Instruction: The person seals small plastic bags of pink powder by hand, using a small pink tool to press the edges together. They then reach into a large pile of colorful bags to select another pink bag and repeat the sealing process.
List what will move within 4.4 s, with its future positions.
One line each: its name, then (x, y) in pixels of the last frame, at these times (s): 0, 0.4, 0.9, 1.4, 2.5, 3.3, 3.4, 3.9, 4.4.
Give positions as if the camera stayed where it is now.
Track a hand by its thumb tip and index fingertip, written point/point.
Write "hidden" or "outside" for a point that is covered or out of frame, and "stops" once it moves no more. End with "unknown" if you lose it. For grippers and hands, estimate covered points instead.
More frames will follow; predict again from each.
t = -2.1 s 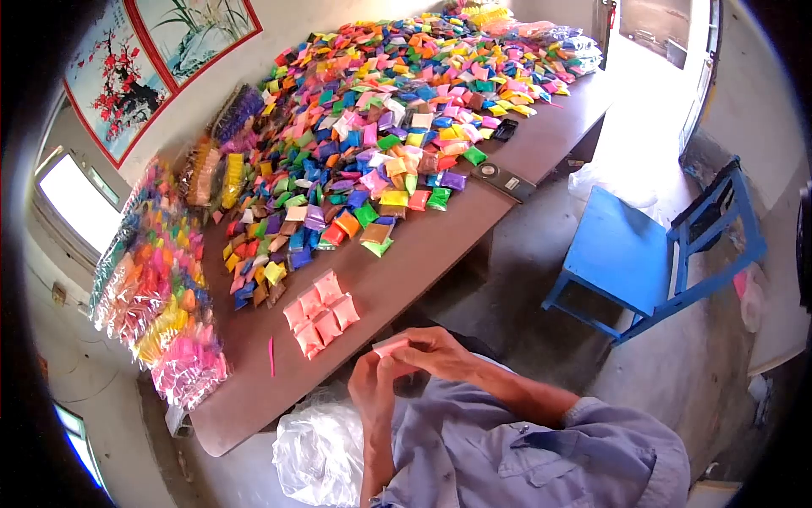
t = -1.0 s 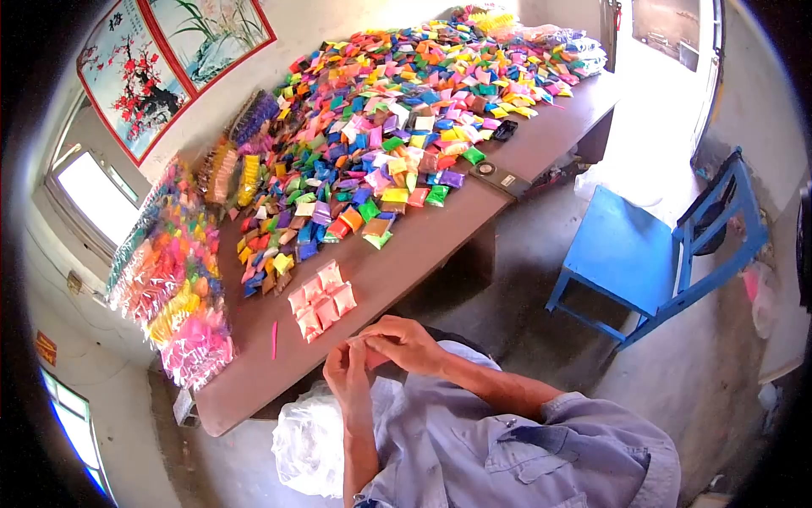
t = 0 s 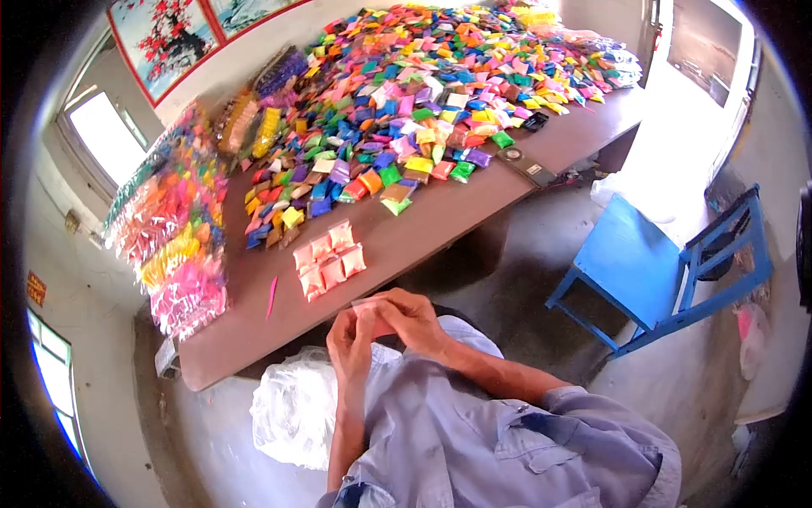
small bag of pink powder: (377, 321) (373, 322) (371, 323) (354, 323) (366, 333) (365, 330) (362, 332) (365, 323) (366, 321)
left hand: (363, 310)/(370, 315) (364, 317)/(362, 330) (359, 316)/(362, 326) (346, 311)/(353, 322) (352, 322)/(356, 321) (352, 328)/(367, 334) stops
right hand: (378, 305)/(367, 302) (374, 308)/(366, 311) (368, 310)/(362, 312) (356, 308)/(353, 313) (367, 318)/(363, 319) stops

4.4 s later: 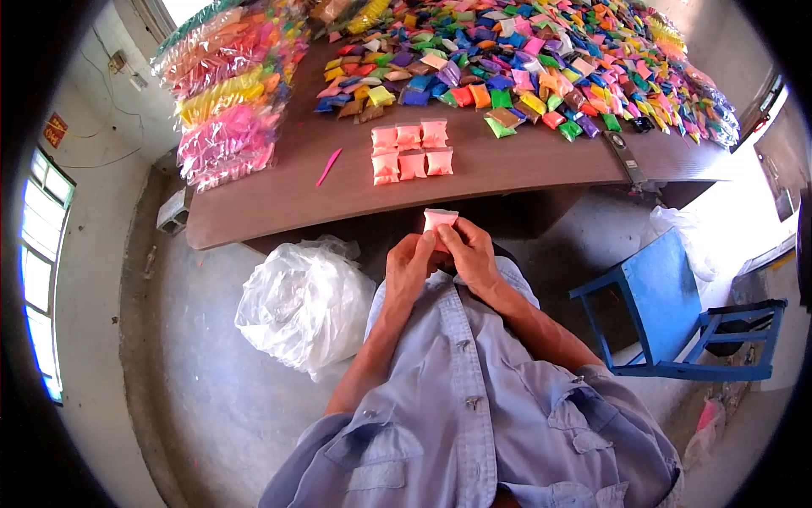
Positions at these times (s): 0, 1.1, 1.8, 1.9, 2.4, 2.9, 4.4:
small bag of pink powder: (440, 229) (435, 246) (432, 252) (434, 251) (432, 248) (433, 244) (438, 233)
left hand: (429, 233)/(437, 248) (423, 234)/(430, 236) (422, 233)/(423, 236) (424, 234)/(426, 237) stops

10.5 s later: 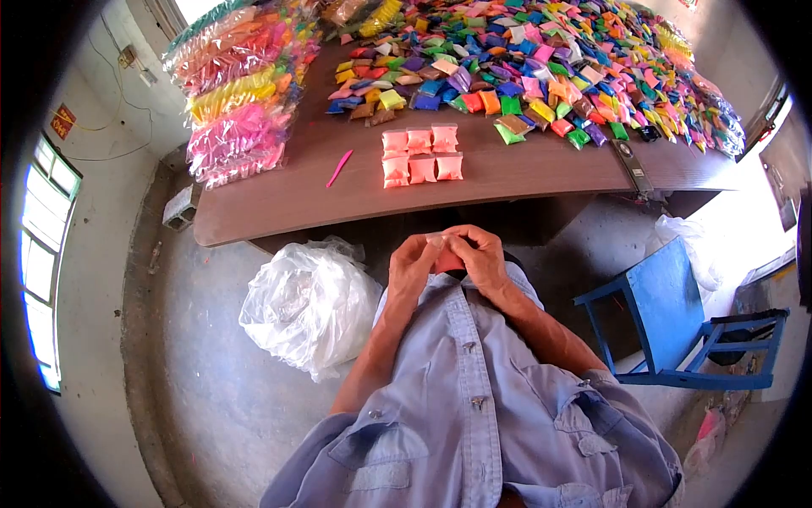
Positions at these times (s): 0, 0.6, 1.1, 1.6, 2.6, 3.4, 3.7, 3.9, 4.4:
small bag of pink powder: (447, 255) (448, 254) (448, 253) (435, 250) (488, 172) (513, 174) (514, 176) (517, 173) (509, 163)
left hand: (435, 240)/(442, 243) (441, 244)/(444, 253) (441, 241)/(444, 258) (430, 245)/(432, 250) (481, 157)/(478, 162) (512, 170)/(505, 180) (514, 167)/(507, 172) (496, 178)/(487, 170) (343, 161)/(336, 159)
right hand: (448, 239)/(442, 236) (448, 237)/(442, 235) (451, 235)/(444, 236) (439, 235)/(434, 235) (493, 164)/(486, 161) (523, 166)/(518, 169) (522, 171)/(519, 176) (526, 164)/(526, 164) (524, 161)/(526, 152)

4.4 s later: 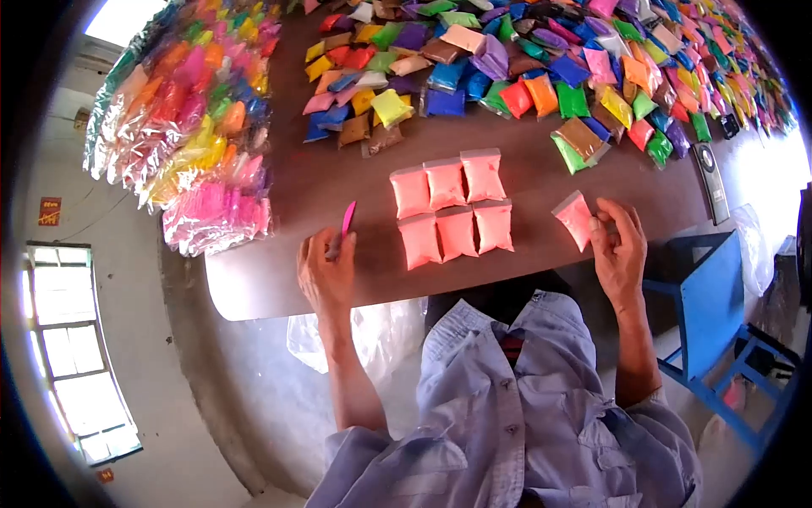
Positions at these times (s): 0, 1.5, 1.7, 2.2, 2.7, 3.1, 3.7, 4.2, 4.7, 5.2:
small bag of pink powder: (576, 220) (607, 231) (607, 231) (613, 233) (613, 232) (608, 231) (607, 233) (619, 220) (615, 225) (617, 227)
small pink plastic tool: (345, 230) (586, 236) (584, 230) (602, 225) (599, 206) (581, 212) (577, 210) (592, 218) (593, 215) (606, 218)
left hand: (346, 237)/(335, 234) (590, 241)/(587, 236) (590, 233)/(584, 230) (610, 223)/(604, 220) (607, 207)/(598, 206) (587, 212)/(578, 213) (581, 212)/(572, 214) (597, 224)/(589, 224) (595, 216)/(589, 216) (612, 218)/(604, 215)
right hand: (598, 219)/(601, 204) (609, 262)/(617, 241) (610, 262)/(618, 242) (609, 261)/(617, 242) (610, 262)/(619, 242) (607, 261)/(614, 243) (606, 263)/(614, 244) (627, 233)/(635, 220) (616, 240)/(625, 228) (620, 241)/(627, 232)

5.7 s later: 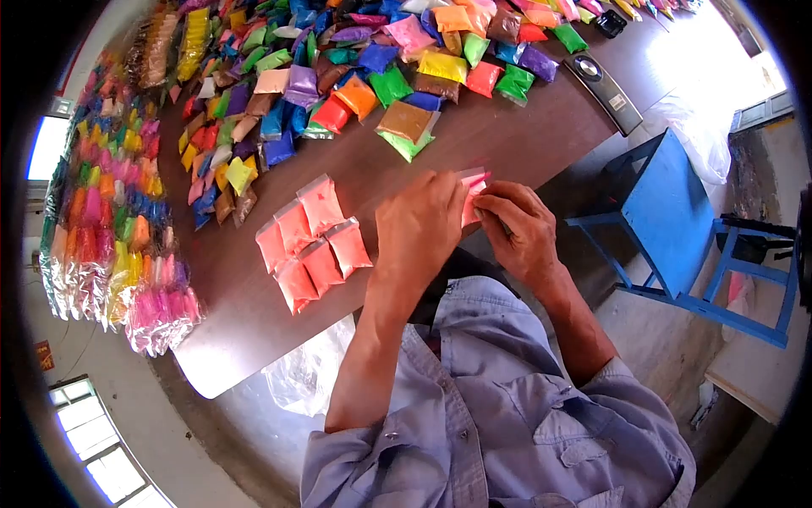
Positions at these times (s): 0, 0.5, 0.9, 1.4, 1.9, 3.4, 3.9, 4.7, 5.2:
small bag of pink powder: (473, 196) (468, 196) (468, 196) (460, 191) (459, 192) (317, 267) stops
small pink plastic tool: (463, 182) (443, 181) (439, 190) (436, 206) (433, 215) (229, 306) (229, 306) (228, 312) (404, 295)
left hand: (462, 190)/(450, 195) (438, 190)/(431, 193) (436, 194)/(428, 200) (435, 216)/(430, 220) (434, 227)/(427, 230) (227, 309)/(235, 311) (225, 309)/(235, 309) (223, 315)/(233, 318) (392, 313)/(393, 306)
right hand: (482, 212)/(482, 201) (482, 213)/(481, 198) (483, 206)/(480, 194) (480, 200)/(472, 186) (477, 197)/(473, 184) (324, 286)/(301, 269) (321, 290)/(297, 270) (381, 283)/(374, 269) (402, 298)/(379, 298)

